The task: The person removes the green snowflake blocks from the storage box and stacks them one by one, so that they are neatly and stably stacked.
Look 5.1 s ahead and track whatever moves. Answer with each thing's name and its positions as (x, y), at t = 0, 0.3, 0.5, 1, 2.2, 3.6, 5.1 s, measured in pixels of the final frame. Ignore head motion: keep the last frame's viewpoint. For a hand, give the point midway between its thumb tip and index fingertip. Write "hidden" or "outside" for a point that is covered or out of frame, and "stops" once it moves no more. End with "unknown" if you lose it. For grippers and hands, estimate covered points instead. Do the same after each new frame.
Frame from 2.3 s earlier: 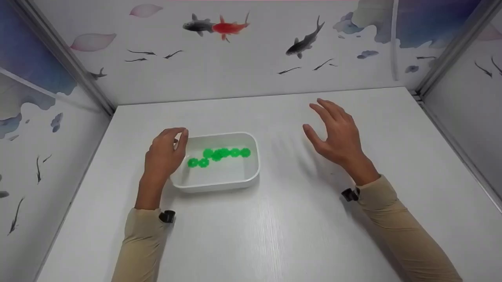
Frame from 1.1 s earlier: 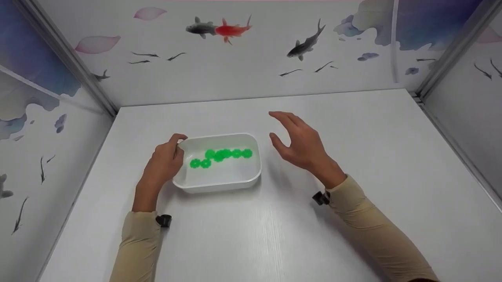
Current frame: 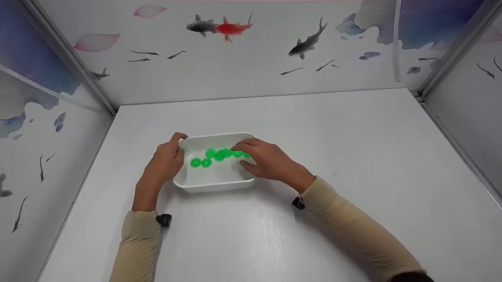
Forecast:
green snowflake block: (237, 154) (237, 154) (237, 154) (237, 154) hidden (233, 151) (271, 144)
right hand: (241, 158) (241, 157) (242, 156) (238, 157) (242, 153) (235, 154) (273, 149)

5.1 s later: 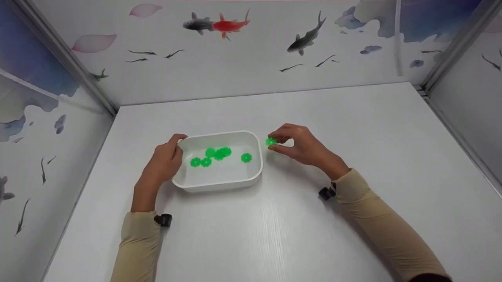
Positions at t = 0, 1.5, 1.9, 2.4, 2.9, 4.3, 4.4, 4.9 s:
green snowflake block: (271, 142) (286, 158) stops
right hand: (272, 147) (289, 161) (286, 157) (283, 148) (276, 144) (243, 153) (242, 155) (243, 159)

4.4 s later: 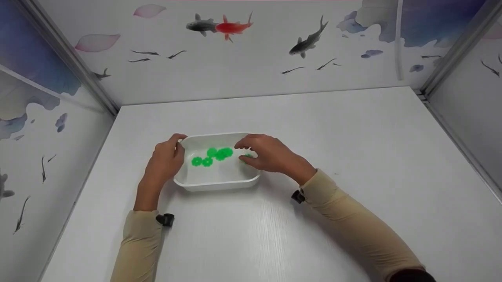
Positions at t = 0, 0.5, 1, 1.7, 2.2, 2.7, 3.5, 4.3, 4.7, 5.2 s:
green snowflake block: (247, 158) (247, 158) hidden hidden hidden (243, 162) (236, 155) (250, 148) (259, 147) (271, 151)
right hand: (243, 156) (243, 160) (251, 158) (250, 160) (248, 159) (248, 161) (237, 157) (251, 153) (261, 152) (271, 155)

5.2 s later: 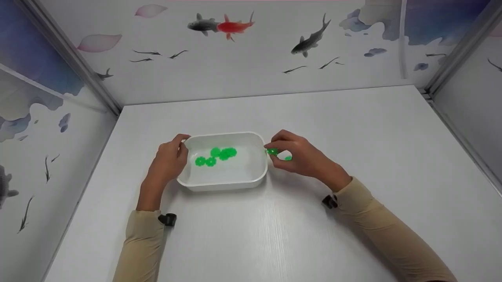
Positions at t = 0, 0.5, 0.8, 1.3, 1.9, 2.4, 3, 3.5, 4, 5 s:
green snowflake block: (272, 151) (288, 151) (291, 150) (293, 154) (291, 159) stops
right hand: (272, 155) (288, 156) (291, 155) (294, 159) (293, 163) stops

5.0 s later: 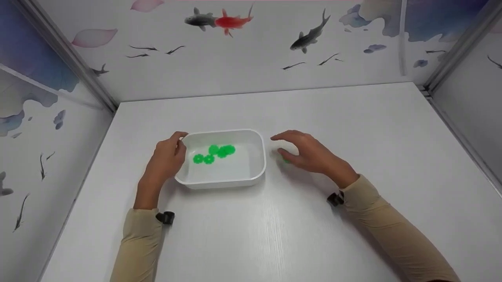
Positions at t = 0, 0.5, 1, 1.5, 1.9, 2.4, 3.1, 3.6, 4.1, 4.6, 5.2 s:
right hand: (279, 147) (269, 142) (256, 145) (241, 147) (230, 147) (228, 147) (229, 152) (233, 154) (234, 155) (228, 149) (230, 146)

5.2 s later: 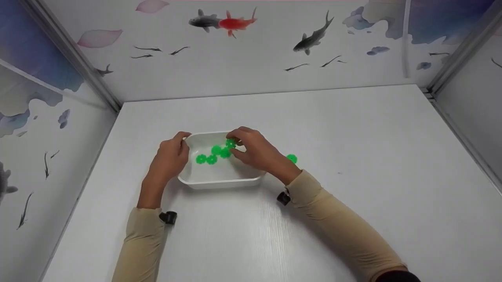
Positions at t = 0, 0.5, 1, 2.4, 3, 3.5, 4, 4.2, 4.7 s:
green snowflake block: (231, 143) (240, 142) (253, 146) (285, 152) (290, 156) stops
right hand: (233, 146) (243, 146) (255, 151) (287, 156) (293, 158) stops

